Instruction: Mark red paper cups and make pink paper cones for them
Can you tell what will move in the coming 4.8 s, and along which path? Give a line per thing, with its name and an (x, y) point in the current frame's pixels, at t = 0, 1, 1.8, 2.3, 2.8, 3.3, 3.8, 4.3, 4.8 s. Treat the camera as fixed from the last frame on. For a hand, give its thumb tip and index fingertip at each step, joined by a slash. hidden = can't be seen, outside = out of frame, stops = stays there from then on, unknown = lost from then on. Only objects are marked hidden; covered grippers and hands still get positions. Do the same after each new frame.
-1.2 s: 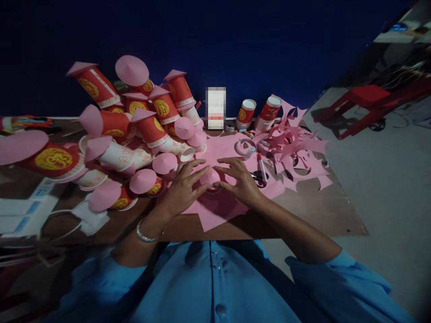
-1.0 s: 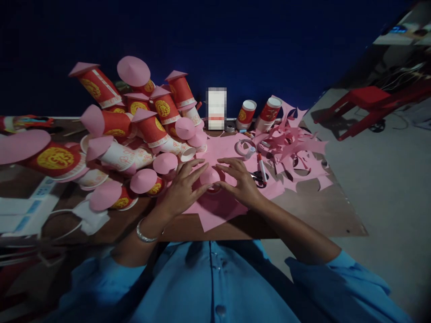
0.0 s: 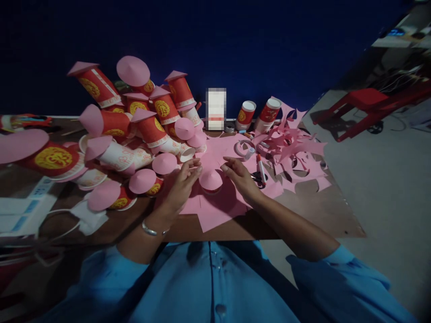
left hand: (199, 167)/(200, 161) (210, 164)/(208, 161) (205, 163)/(205, 159) (201, 175)/(200, 165) (200, 176)/(198, 168) (205, 178)/(200, 168) (206, 179)/(202, 169) (204, 174)/(202, 168) (202, 171)/(202, 166)
right hand: (222, 166)/(221, 158) (214, 166)/(215, 158) (220, 165)/(217, 154) (204, 189)/(200, 164) (202, 188)/(201, 159) (200, 189)/(208, 152) (211, 185)/(214, 154) (224, 176)/(227, 156) (226, 171)/(225, 156)

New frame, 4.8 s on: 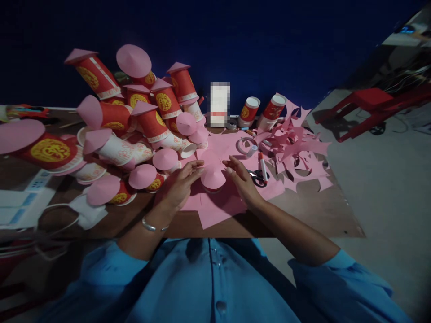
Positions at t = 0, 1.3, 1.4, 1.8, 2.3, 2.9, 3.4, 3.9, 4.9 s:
pink paper cone: (213, 176) (209, 177) (209, 177) (208, 177) (208, 176) (209, 177) (214, 177) (209, 175) (202, 171)
red paper cup with gold emblem: (213, 189) (213, 189) (213, 189) (213, 189) (213, 189) (213, 189) (213, 189) (210, 188) (203, 183)
left hand: (203, 168)/(203, 163) (206, 177)/(202, 166) (206, 177)/(202, 166) (201, 174)/(200, 167) (194, 175)/(195, 169) (195, 178)/(195, 171) (199, 188)/(196, 169) (212, 187)/(204, 169) (207, 184)/(197, 166)
right hand: (227, 169)/(227, 154) (205, 185)/(213, 152) (205, 185)/(213, 152) (203, 184)/(208, 153) (200, 182)/(200, 155) (201, 180)/(199, 155) (234, 179)/(231, 163) (222, 185)/(216, 166) (209, 167)/(216, 175)

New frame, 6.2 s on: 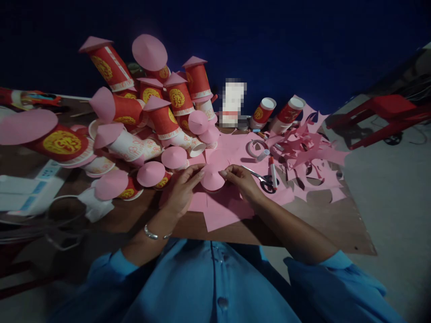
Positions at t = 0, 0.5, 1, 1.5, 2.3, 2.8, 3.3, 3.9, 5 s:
pink paper cone: (212, 178) (213, 178) (213, 177) (213, 177) (213, 159) (169, 139) (162, 139) (158, 138) (165, 139)
red paper cup with gold emblem: (212, 190) (212, 190) (212, 190) (212, 190) (210, 175) (174, 157) (169, 155) (166, 153) (172, 153)
left hand: (205, 171)/(205, 165) (207, 171)/(206, 165) (207, 171)/(205, 165) (198, 170)/(201, 166) (197, 191)/(192, 177) (197, 200)/(202, 185) (196, 199)/(203, 188) (196, 199)/(204, 189) (197, 198)/(204, 192)
right hand: (218, 171)/(226, 177) (221, 172)/(225, 178) (219, 176)/(227, 179) (227, 172)/(226, 169) (211, 180)/(217, 159) (173, 163)/(179, 139) (168, 162)/(173, 141) (167, 159)/(172, 141) (173, 161)/(176, 139)

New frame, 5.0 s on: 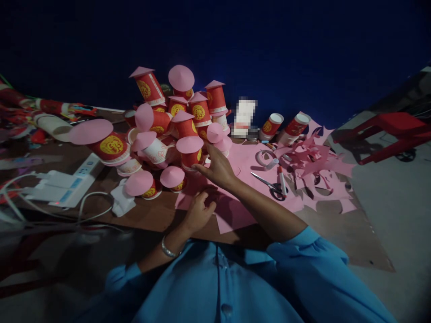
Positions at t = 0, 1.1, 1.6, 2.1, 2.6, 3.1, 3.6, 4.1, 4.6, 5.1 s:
thin round ring: (265, 158) (265, 158) (265, 158) (265, 158) (265, 158) (265, 158) (266, 156) (266, 167) (234, 191) (232, 191)
left hand: (210, 201)/(218, 195) (211, 201)/(214, 201) (216, 198)/(220, 195) (237, 189)/(242, 185) (229, 178)/(235, 175) (231, 184)/(232, 175) (230, 182)/(232, 175) (222, 172)/(230, 170) (217, 188)/(221, 180) (214, 190)/(218, 182)
right hand: (193, 165)/(197, 146) (205, 171)/(203, 150) (232, 187)/(228, 182) (269, 170)/(263, 167) (281, 172)/(277, 171) (269, 186)/(267, 186) (274, 163)/(273, 164) (274, 181)/(267, 181) (246, 200)/(244, 204) (245, 202)/(240, 203)

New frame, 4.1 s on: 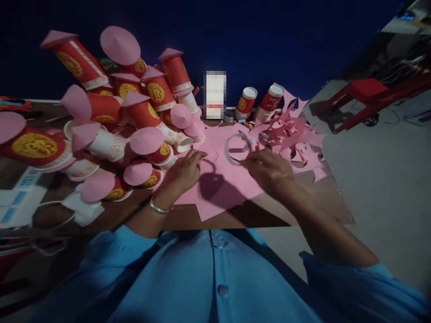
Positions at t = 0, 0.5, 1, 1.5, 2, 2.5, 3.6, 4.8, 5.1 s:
thin round ring: (238, 149) (212, 177) stops
white marker pen: (261, 149) (261, 149) (261, 149) (261, 149) (261, 149) (261, 149) (259, 155) (237, 180) (232, 182)
red pen cap: (256, 149) (256, 149) (256, 149) (256, 149) (256, 149) (256, 149) (251, 149) (222, 183) (211, 187)
left hand: (197, 160)/(206, 156) (193, 177)/(196, 169) (190, 180)/(194, 172) (190, 180)/(194, 173) (192, 181)/(196, 174) (195, 183)/(198, 175) (201, 187)/(204, 176) (215, 187)/(216, 173) (213, 189)/(217, 185)
right hand: (247, 162)/(241, 163) (224, 185)/(223, 189) (223, 187)/(219, 189) (229, 189)/(222, 188) (226, 192)/(219, 191) (232, 190)/(225, 189) (257, 170)/(258, 167) (250, 180)/(244, 182) (236, 184)/(234, 185)

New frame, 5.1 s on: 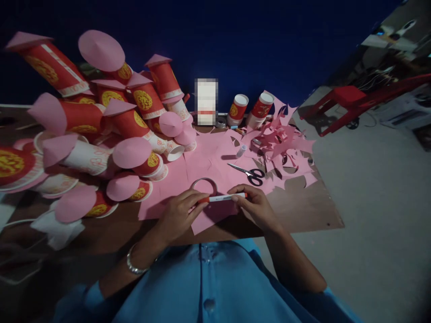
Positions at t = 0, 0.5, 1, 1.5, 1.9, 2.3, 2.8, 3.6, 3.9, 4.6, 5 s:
white marker pen: (226, 197) (227, 195) (249, 186) (248, 184) (248, 180) (237, 171) (230, 164) (205, 165) (201, 165) (211, 166) (225, 174)
red pen cap: (204, 200) (199, 204) (180, 188) (178, 189) hidden hidden hidden hidden hidden hidden hidden
left hand: (206, 201)/(211, 196) (200, 205)/(202, 205) (180, 192)/(182, 183) (201, 205)/(203, 197) (206, 202)/(200, 182) (205, 203)/(199, 182) (206, 203)/(199, 180) (204, 202)/(199, 187) stops
right hand: (230, 196)/(228, 196) (243, 187)/(238, 188) (259, 182)/(255, 182) (258, 181)/(255, 180) (255, 177)/(253, 176) (240, 167)/(239, 167) (233, 160)/(232, 162) (199, 157)/(207, 162) (194, 156)/(204, 161) (209, 159)/(214, 164) (225, 169)/(226, 173)

